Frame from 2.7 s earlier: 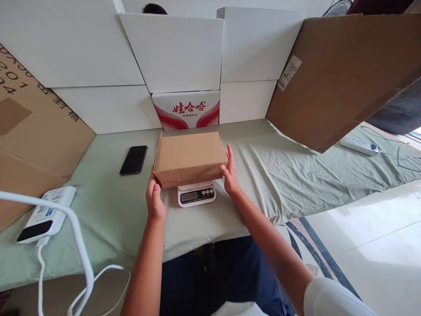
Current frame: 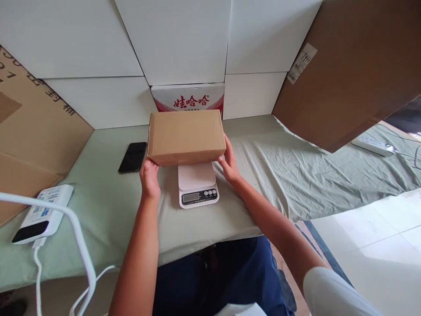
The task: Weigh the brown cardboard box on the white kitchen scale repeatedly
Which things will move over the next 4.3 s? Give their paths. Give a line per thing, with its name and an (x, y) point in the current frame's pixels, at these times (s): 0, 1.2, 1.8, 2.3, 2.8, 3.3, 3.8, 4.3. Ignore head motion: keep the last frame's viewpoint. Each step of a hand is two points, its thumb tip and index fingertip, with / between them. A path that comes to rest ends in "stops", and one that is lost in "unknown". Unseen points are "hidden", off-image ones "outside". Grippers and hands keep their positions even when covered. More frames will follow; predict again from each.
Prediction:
small brown cardboard box: (186, 136) (190, 157) (190, 147) (192, 136) stops
left hand: (144, 164)/(158, 152) (146, 191)/(159, 174) (146, 177)/(156, 162) (162, 148)/(167, 143) (158, 147)/(164, 141) stops
right hand: (219, 157)/(221, 134) (225, 172)/(226, 149) (223, 160)/(228, 135) (212, 141)/(217, 126) (213, 142)/(219, 125) (216, 140)/(221, 126) (217, 140)/(219, 127) (216, 140)/(217, 127)

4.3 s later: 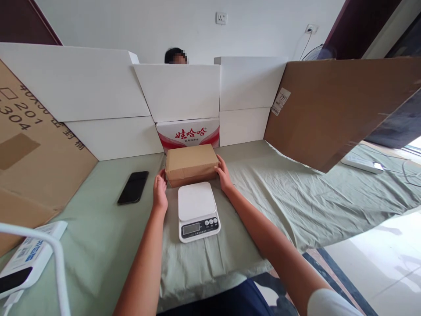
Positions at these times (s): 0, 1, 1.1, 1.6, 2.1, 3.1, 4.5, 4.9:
small brown cardboard box: (191, 164) (192, 164) (192, 164) (191, 164) (192, 164) (194, 175) (191, 160) (190, 164)
left hand: (158, 176)/(164, 169) (159, 175)/(165, 169) (159, 175)/(166, 169) (159, 175)/(166, 169) (160, 175)/(167, 169) (159, 204)/(168, 196) (162, 175)/(166, 170) (163, 175)/(168, 172)
right hand: (214, 167)/(215, 155) (214, 167)/(212, 156) (214, 167)/(212, 156) (214, 167)/(212, 157) (214, 167)/(212, 157) (220, 193)/(225, 169) (212, 170)/(217, 151) (210, 170)/(214, 154)

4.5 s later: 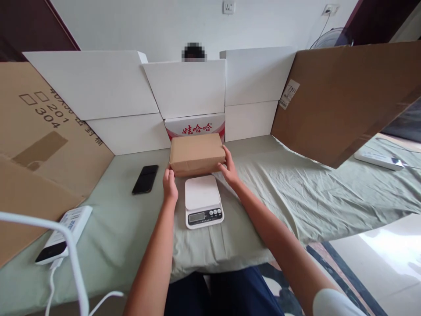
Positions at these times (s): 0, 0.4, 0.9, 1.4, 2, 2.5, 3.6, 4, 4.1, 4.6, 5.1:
small brown cardboard box: (197, 154) (196, 159) (197, 159) (199, 158) (202, 176) (202, 177) (198, 159) (195, 155) (195, 156) (201, 181) (200, 181)
left hand: (170, 168)/(174, 164) (172, 168)/(176, 166) (168, 168)/(174, 166) (169, 180)/(173, 172) (167, 209)/(173, 193) (165, 209)/(169, 193) (161, 171)/(169, 166) (164, 172)/(170, 166) (162, 180)/(167, 169) (159, 223)/(167, 204) (161, 219)/(166, 200)
right hand: (217, 164)/(222, 146) (216, 164)/(219, 149) (216, 166)/(218, 151) (220, 174)/(225, 154) (227, 193)/(231, 170) (229, 192)/(234, 169) (222, 161)/(225, 150) (216, 168)/(221, 150) (218, 173)/(223, 154) (230, 203)/(234, 180) (228, 201)/(234, 178)

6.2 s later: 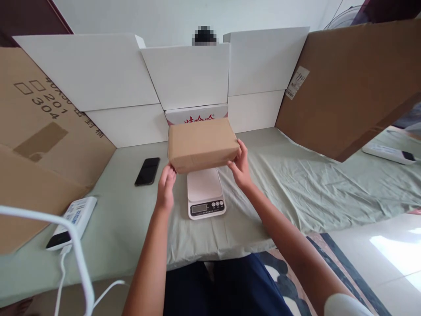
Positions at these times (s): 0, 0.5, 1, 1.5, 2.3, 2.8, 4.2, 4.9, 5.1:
small brown cardboard box: (203, 144) (202, 151) (202, 152) (201, 149) (204, 169) (204, 165) (200, 142) (202, 170) (202, 172)
left hand: (171, 176)/(175, 164) (172, 163)/(176, 159) (174, 164)/(180, 160) (172, 179)/(173, 165) (169, 204)/(166, 186) (170, 196)/(171, 180) (176, 167)/(177, 159) (175, 204)/(173, 188) (175, 204)/(170, 187)
right hand: (227, 164)/(236, 142) (221, 158)/(228, 144) (219, 162)/(226, 145) (225, 170)/(233, 148) (232, 189)/(240, 165) (232, 182)/(238, 158) (220, 163)/(230, 142) (229, 188)/(234, 166) (231, 187)/(236, 164)

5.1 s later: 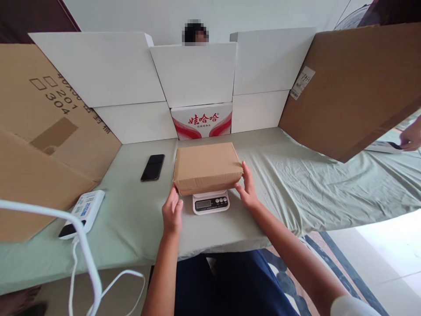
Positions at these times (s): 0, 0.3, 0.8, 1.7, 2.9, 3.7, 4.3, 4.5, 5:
small brown cardboard box: (207, 168) (208, 166) (203, 146) (204, 145) (211, 165) (203, 148) (203, 147) (204, 147) (210, 164)
left hand: (181, 198)/(176, 182) (181, 197)/(175, 180) (184, 161)/(183, 158) (184, 165)/(179, 153) (182, 198)/(177, 182) (182, 161)/(185, 158) (182, 160)/(185, 156) (184, 160)/(186, 156) (182, 195)/(182, 178)
right hand: (235, 183)/(240, 161) (235, 181)/(240, 159) (221, 155)/(227, 140) (227, 158)/(236, 138) (239, 188)/(248, 165) (223, 154)/(226, 142) (221, 156)/(226, 140) (222, 156)/(227, 140) (238, 187)/(244, 164)

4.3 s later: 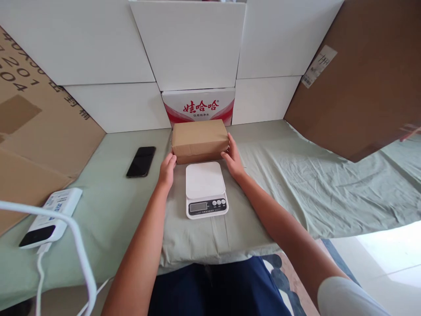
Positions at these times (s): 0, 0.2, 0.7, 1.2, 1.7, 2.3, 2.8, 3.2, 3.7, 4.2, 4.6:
small brown cardboard box: (200, 140) (200, 140) (208, 161) (208, 165) (207, 165) (205, 132) (203, 141) (204, 142) (209, 160) (206, 164) (206, 163)
left hand: (175, 155)/(179, 150) (177, 155)/(180, 150) (173, 199)/(174, 177) (174, 203)/(172, 180) (173, 200)/(167, 178) (179, 159)/(177, 145) (175, 156)/(173, 147) unknown
right hand: (220, 151)/(226, 133) (222, 152)/(228, 133) (239, 190)/(249, 163) (240, 190)/(250, 165) (241, 189)/(250, 163) (234, 151)/(238, 126) (227, 151)/(232, 133) (223, 154)/(232, 133) (238, 184)/(249, 158) (239, 189)/(246, 163) (240, 188)/(247, 162)

